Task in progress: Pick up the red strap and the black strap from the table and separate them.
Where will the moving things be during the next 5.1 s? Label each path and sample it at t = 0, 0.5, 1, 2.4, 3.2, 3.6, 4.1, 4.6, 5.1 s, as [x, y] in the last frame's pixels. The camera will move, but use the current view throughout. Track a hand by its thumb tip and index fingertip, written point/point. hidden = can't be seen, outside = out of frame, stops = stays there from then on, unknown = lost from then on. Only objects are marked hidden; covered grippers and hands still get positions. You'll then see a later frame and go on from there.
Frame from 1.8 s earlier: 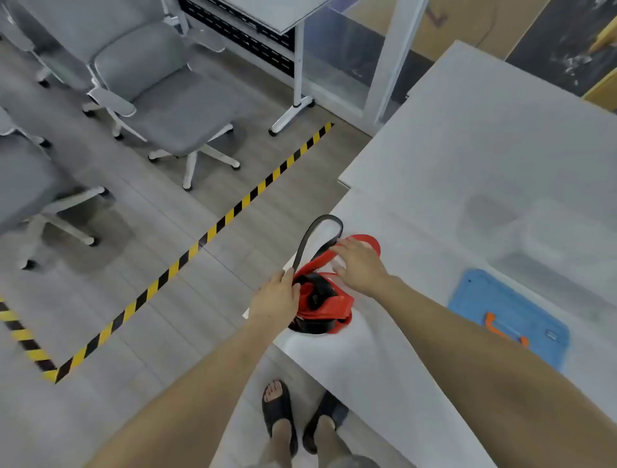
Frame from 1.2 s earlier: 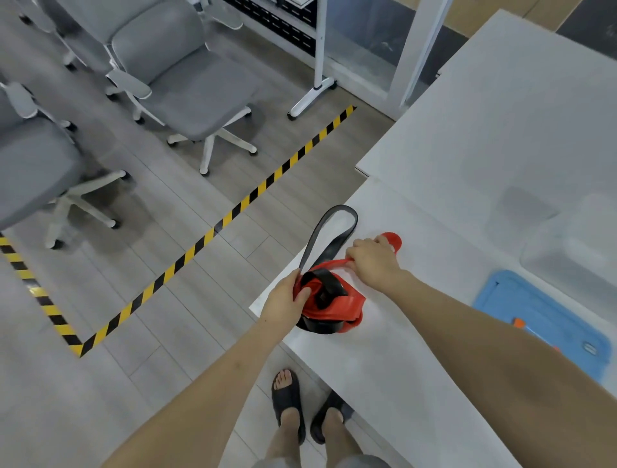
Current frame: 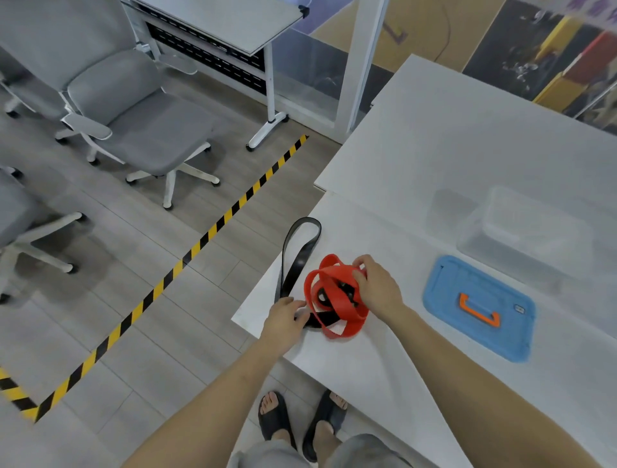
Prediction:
red strap: [335, 295] [334, 293] [354, 287] [389, 342] [361, 321] [372, 319] [440, 355] [480, 381] [510, 406]
black strap: [297, 270] [296, 271] [295, 277] [300, 282] [301, 276] [308, 273] [318, 279] [312, 281] [312, 281]
left hand: [305, 310]/[307, 305] [303, 324]/[327, 313] [302, 335]/[313, 319] [342, 320]/[339, 317] [312, 286]/[313, 295] [308, 282]/[309, 291] [335, 316]/[332, 320] [443, 355]/[442, 306] [499, 357]/[512, 365]
right hand: [358, 270]/[355, 267] [324, 333]/[339, 294] [356, 301]/[361, 290] [409, 346]/[425, 329] [362, 328]/[382, 303] [395, 331]/[400, 310] [456, 361]/[470, 339] [514, 396]/[529, 372] [536, 423]/[539, 405]

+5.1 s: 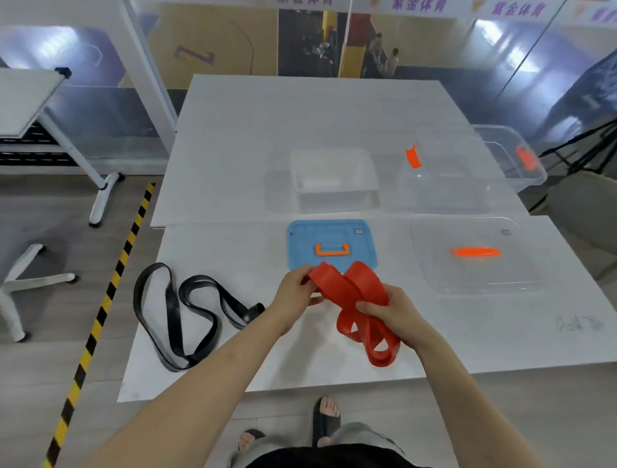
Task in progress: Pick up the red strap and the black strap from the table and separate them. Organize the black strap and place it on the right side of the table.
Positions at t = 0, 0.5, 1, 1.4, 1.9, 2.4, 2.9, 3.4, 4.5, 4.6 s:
red strap: [359, 304] [373, 303] [362, 311] [361, 319] [360, 321] [361, 317] stops
black strap: [188, 314] [188, 314] [188, 314] [188, 314] [188, 314] [188, 314] [192, 313] [198, 315] [205, 321] [205, 322]
left hand: [319, 277]/[329, 277] [339, 283]/[348, 275] [338, 317]/[332, 297] [332, 336]/[324, 310] [306, 330]/[300, 312] [247, 331]/[247, 317] [173, 353]/[158, 336] [178, 346]/[180, 326] [151, 366]/[164, 353] [148, 367]/[161, 355]
right hand: [357, 305]/[357, 291] [380, 300]/[373, 291] [351, 336]/[348, 304] [343, 345]/[342, 296] [344, 316]/[347, 297] [296, 312]/[298, 299] [214, 324]/[233, 292] [215, 318]/[225, 308] [169, 354]/[210, 316] [177, 363]/[209, 319]

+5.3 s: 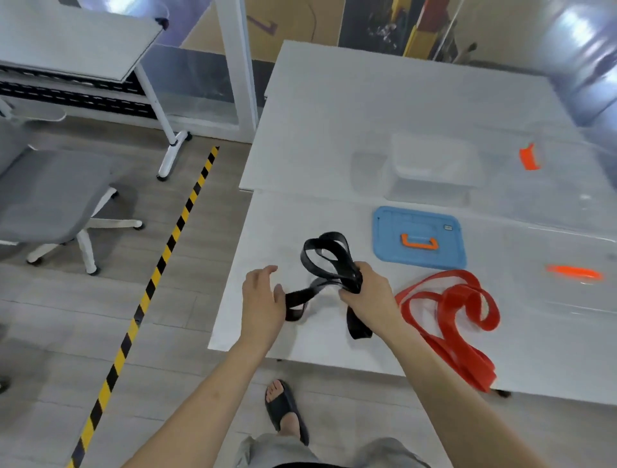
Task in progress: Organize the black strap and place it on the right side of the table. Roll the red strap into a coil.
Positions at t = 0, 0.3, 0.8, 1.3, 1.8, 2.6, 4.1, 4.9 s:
red strap: [453, 320] [453, 320] [453, 320] [453, 320] [453, 320] [453, 320] [456, 319] [501, 305]
black strap: [333, 278] [464, 313] outside outside outside outside outside outside
left hand: [275, 287]/[274, 268] [466, 339]/[436, 274] outside outside outside outside/[616, 347] [468, 316]/[454, 295] [492, 244]/[487, 232]
right hand: [346, 292]/[349, 272] [479, 332]/[482, 304] outside outside outside outside [510, 320]/[506, 304] [542, 244]/[547, 236]

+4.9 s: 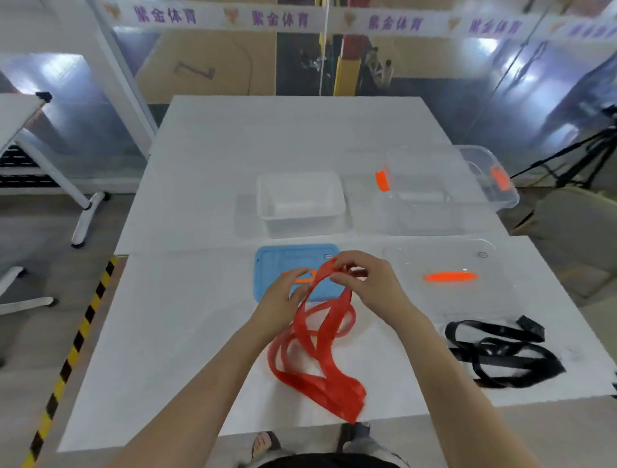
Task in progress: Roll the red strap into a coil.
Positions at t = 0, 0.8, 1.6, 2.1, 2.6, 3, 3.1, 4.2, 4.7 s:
red strap: [320, 343] [315, 330] [320, 309] [320, 323] [325, 328] [324, 328] [324, 329] [313, 302] [309, 291]
left hand: [306, 282]/[308, 269] [334, 277]/[333, 256] [336, 230]/[327, 235] [306, 221]/[320, 226] [268, 211]/[262, 183] [319, 262]/[327, 231] [323, 268]/[327, 236] [290, 217]/[309, 219] [274, 207]/[298, 205]
right hand: [335, 279]/[335, 271] [327, 240]/[329, 239] [338, 281]/[344, 271] [332, 283]/[336, 266] [350, 261]/[353, 245] [346, 265]/[347, 256] [343, 269]/[343, 262] [316, 280]/[331, 263] [312, 276]/[324, 257]

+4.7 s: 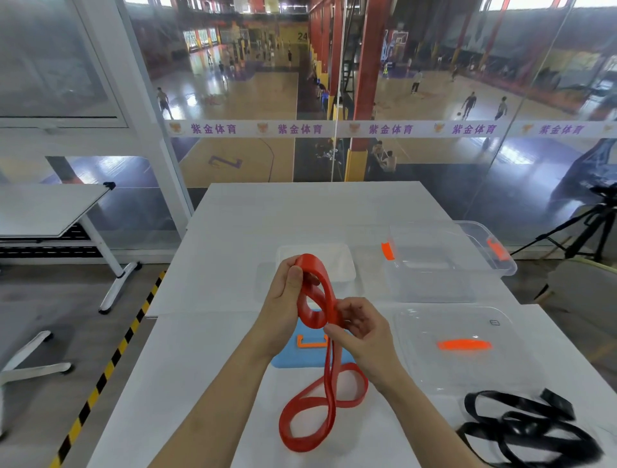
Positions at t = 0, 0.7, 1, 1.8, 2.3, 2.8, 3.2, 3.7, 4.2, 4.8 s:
red strap: [323, 338] [323, 323] [321, 327] [324, 334] [325, 328] [324, 337] [324, 319] [331, 324] [332, 337] [331, 309]
left hand: [297, 265]/[314, 265] [284, 270]/[297, 258] [305, 281]/[307, 271] [328, 303]/[336, 291] [322, 302]/[324, 283] [326, 308]/[329, 290] [300, 282]/[306, 272] [327, 314]/[329, 281] [336, 334]/[334, 313] [322, 293]/[324, 276]
right hand: [326, 325]/[335, 308] [340, 305]/[345, 295] [339, 311]/[345, 299] [337, 323]/[346, 304] [340, 312]/[350, 300] [331, 323]/[337, 304] [334, 320]/[347, 302] [336, 318]/[342, 298] [336, 329]/[351, 309] [346, 316]/[355, 296]

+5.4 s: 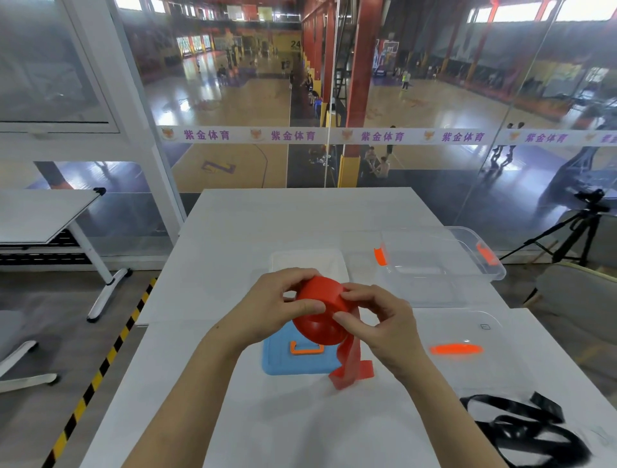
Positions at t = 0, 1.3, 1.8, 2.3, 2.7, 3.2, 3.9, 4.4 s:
red strap: [324, 317] [328, 322] [331, 328] [328, 312] [325, 311] [328, 330] [325, 313] [327, 322]
left hand: [325, 301]/[326, 275] [313, 301]/[314, 289] [334, 317]/[335, 292] [319, 284]/[321, 272] [312, 288]/[317, 277] [323, 328]/[327, 300] [313, 313]/[313, 285] [328, 316]/[326, 291]
right hand: [337, 315]/[343, 294] [344, 334]/[361, 302] [339, 328]/[361, 309] [342, 325]/[350, 294] [340, 316]/[346, 292] [332, 331]/[332, 308] [340, 322]/[344, 298] [339, 328]/[339, 298]

